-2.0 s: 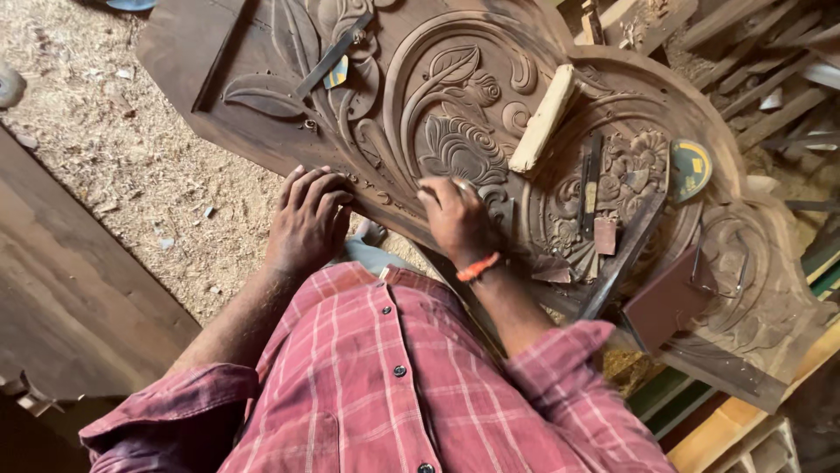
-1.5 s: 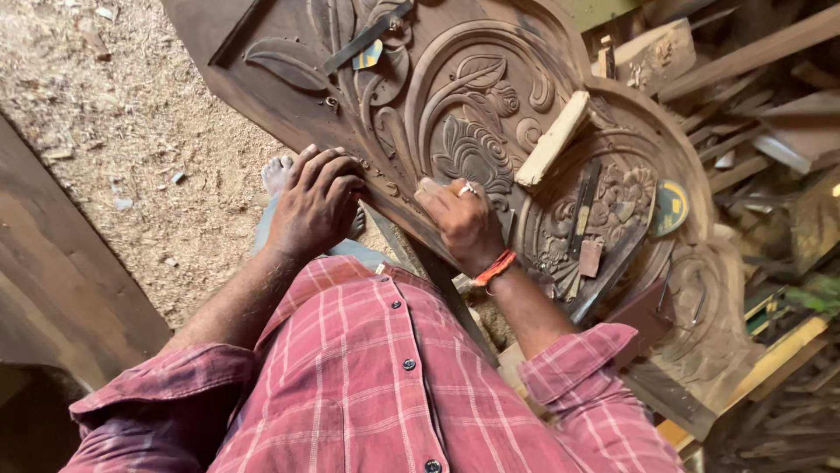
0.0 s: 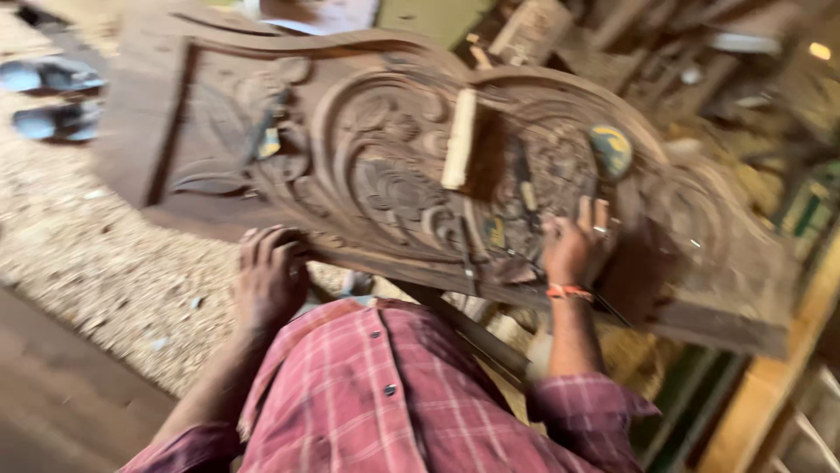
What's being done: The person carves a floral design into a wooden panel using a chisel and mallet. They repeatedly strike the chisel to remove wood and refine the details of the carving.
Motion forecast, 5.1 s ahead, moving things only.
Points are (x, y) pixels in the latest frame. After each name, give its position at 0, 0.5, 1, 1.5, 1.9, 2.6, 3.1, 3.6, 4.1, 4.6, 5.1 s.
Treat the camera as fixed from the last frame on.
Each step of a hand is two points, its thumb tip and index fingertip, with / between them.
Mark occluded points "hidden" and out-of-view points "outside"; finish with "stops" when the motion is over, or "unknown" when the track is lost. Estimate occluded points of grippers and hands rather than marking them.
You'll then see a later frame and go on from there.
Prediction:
small reddish sandpaper piece: (597, 214) (339, 251) (324, 251) (302, 200) (266, 171) (244, 167) (264, 174) (278, 179) (288, 184) (271, 170) (326, 220)
left hand: (302, 259)/(300, 244) (344, 256)/(350, 243) (336, 252)/(327, 232) (270, 224)/(263, 200) (264, 221)/(257, 195) (263, 221)/(259, 196) (273, 223)/(267, 197) (268, 220)/(264, 195) (267, 222)/(261, 197) (261, 215)/(258, 192) (273, 216)/(268, 190)
right hand: (546, 224)/(556, 221) (357, 260)/(360, 253) (344, 256)/(342, 247) (329, 208)/(326, 199) (308, 183)/(302, 175) (304, 180)/(288, 173) (321, 182)/(302, 179) (323, 180)/(296, 177) (311, 188)/(301, 184) (309, 185)/(296, 176) (365, 230)/(352, 221)

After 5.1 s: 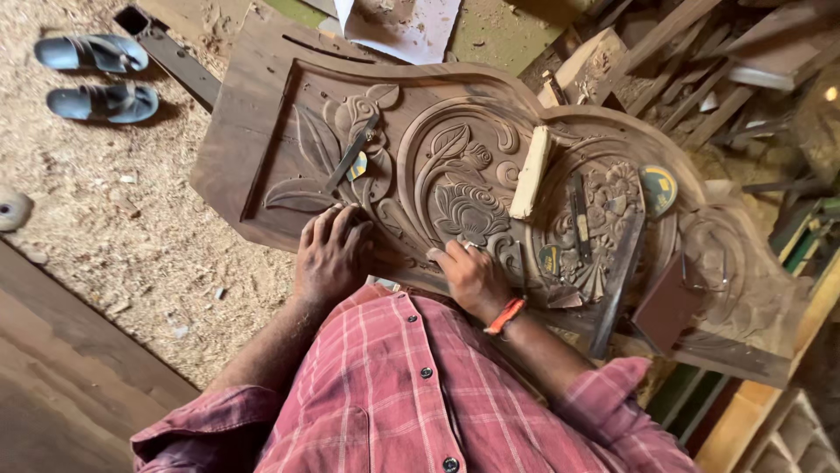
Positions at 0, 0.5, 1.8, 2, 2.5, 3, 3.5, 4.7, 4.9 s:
small reddish sandpaper piece: (432, 254) (410, 243) (402, 223) (390, 210) (400, 223) (410, 240) (429, 222) (414, 155) (416, 182)
right hand: (447, 262)/(434, 252) (418, 243)/(405, 231) (413, 228)/(400, 216) (411, 223)/(397, 210) (409, 221)/(392, 208) (430, 242)/(412, 231) (434, 225)/(430, 217) (416, 169)/(415, 171) (416, 185)/(414, 184)

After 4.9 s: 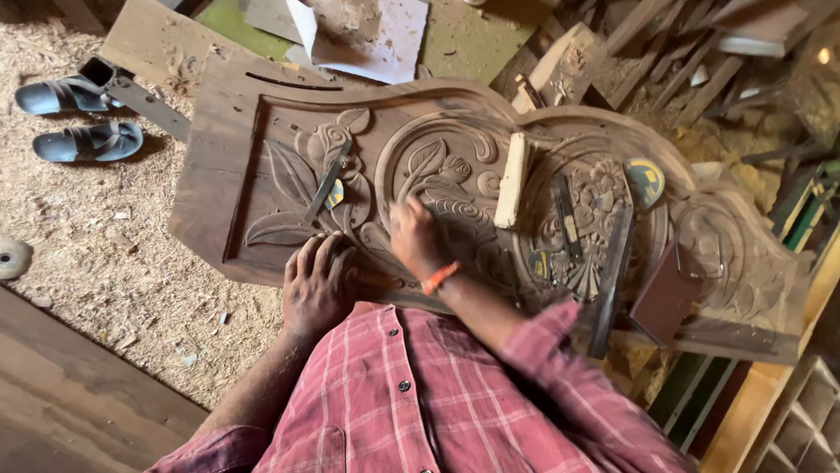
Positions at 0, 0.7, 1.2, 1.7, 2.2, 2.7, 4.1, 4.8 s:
small reddish sandpaper piece: (394, 205) (387, 201) (383, 193) (394, 140) (382, 155) (427, 237) (404, 249) (468, 292)
left hand: (353, 269)/(350, 245) (351, 272)/(349, 247) (351, 271)/(347, 247) (351, 274)/(349, 251) (350, 272)/(347, 249) (352, 271)/(349, 248) (347, 272)/(343, 248) (335, 265)/(337, 241)
right hand: (394, 208)/(393, 207) (390, 194)/(383, 184) (389, 194)/(380, 191) (401, 151)/(396, 146) (389, 163)/(388, 162) (437, 243)/(433, 242) (412, 249)/(409, 252) (474, 290)/(465, 294)

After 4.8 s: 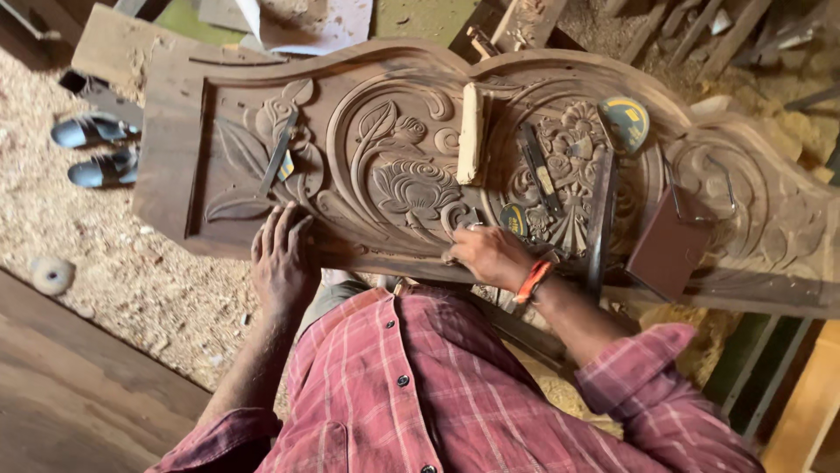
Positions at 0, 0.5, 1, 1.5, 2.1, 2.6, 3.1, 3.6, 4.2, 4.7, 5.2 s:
small reddish sandpaper piece: (449, 256) (398, 257) (374, 226) (393, 249) (395, 245) (381, 250) (377, 247) (381, 247) (375, 235) (374, 224) (458, 210)
left hand: (307, 240)/(306, 217) (301, 235)/(300, 214) (355, 262)/(350, 230) (395, 252)/(388, 244) (392, 247)/(382, 249) (298, 222)/(290, 219) (291, 218)/(288, 214) (290, 220)/(287, 214) (288, 227)/(285, 216) (290, 223)/(292, 211) (272, 217)/(276, 214)
right hand: (455, 254)/(446, 258) (416, 250)/(401, 249) (375, 226)/(382, 222) (411, 236)/(405, 238) (410, 233)/(406, 225) (407, 252)/(399, 248) (409, 248)/(387, 238) (406, 255)/(390, 240) (395, 250)/(379, 235) (384, 241)/(374, 227) (449, 219)/(449, 217)

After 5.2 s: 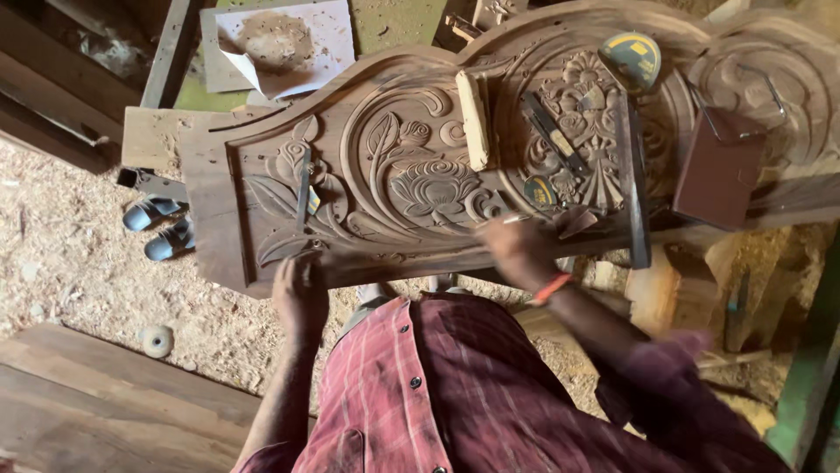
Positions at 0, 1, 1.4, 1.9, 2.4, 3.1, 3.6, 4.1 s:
long dark wooden mallet bar: (633, 181) (633, 181) (633, 181) (633, 181) (633, 181) (648, 148) (612, 341) (548, 338)
thin metal chisel: (508, 204) (508, 204) (508, 204) (527, 209) (480, 224) (467, 214) (491, 210) (494, 218)
small reddish sandpaper piece: (480, 230) (533, 157) (533, 157) (533, 157) (533, 157) (533, 157) (533, 157) hidden
left hand: (313, 259)/(317, 255) (307, 190)/(294, 193) (308, 189)/(303, 189) (404, 259)/(404, 249) (463, 233)/(468, 226) (444, 208)/(459, 210) (457, 196)/(470, 195) (466, 203)/(492, 205)
right hand: (480, 233)/(480, 231) (532, 279)/(530, 269) (531, 288)/(531, 278) (528, 221)/(536, 219) (492, 223)/(491, 217) (617, 197)/(646, 199) (539, 346)/(555, 335) (491, 340)/(506, 338)

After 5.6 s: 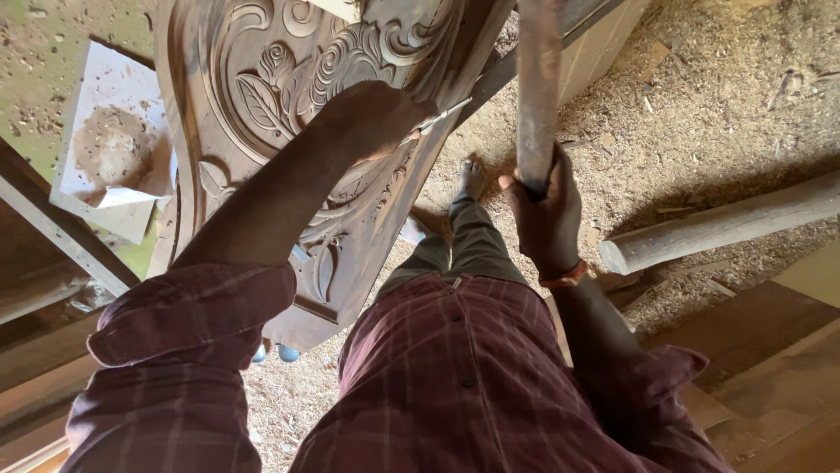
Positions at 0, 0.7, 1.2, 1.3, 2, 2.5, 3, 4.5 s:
long dark wooden mallet bar: (537, 105) (529, 108) (539, 110) (542, 110) (534, 103) (492, 108) (516, 115) (501, 105)
thin metal chisel: (440, 117) (433, 106) (436, 104) (438, 103) (440, 103) (439, 111) (432, 98) (438, 108)
left hand: (394, 130)/(428, 112) (387, 126)/(429, 95) (390, 120)/(432, 90) (390, 120)/(431, 89) (399, 120)/(415, 103) (400, 118)/(428, 104) (401, 122)/(421, 94) (395, 121)/(425, 101)
right hand: (504, 184)/(541, 140) (502, 187)/(538, 141) (504, 181)/(541, 138) (507, 180)/(544, 136) (508, 165)/(540, 113) (497, 176)/(531, 121) (495, 187)/(537, 132) (497, 179)/(534, 127)

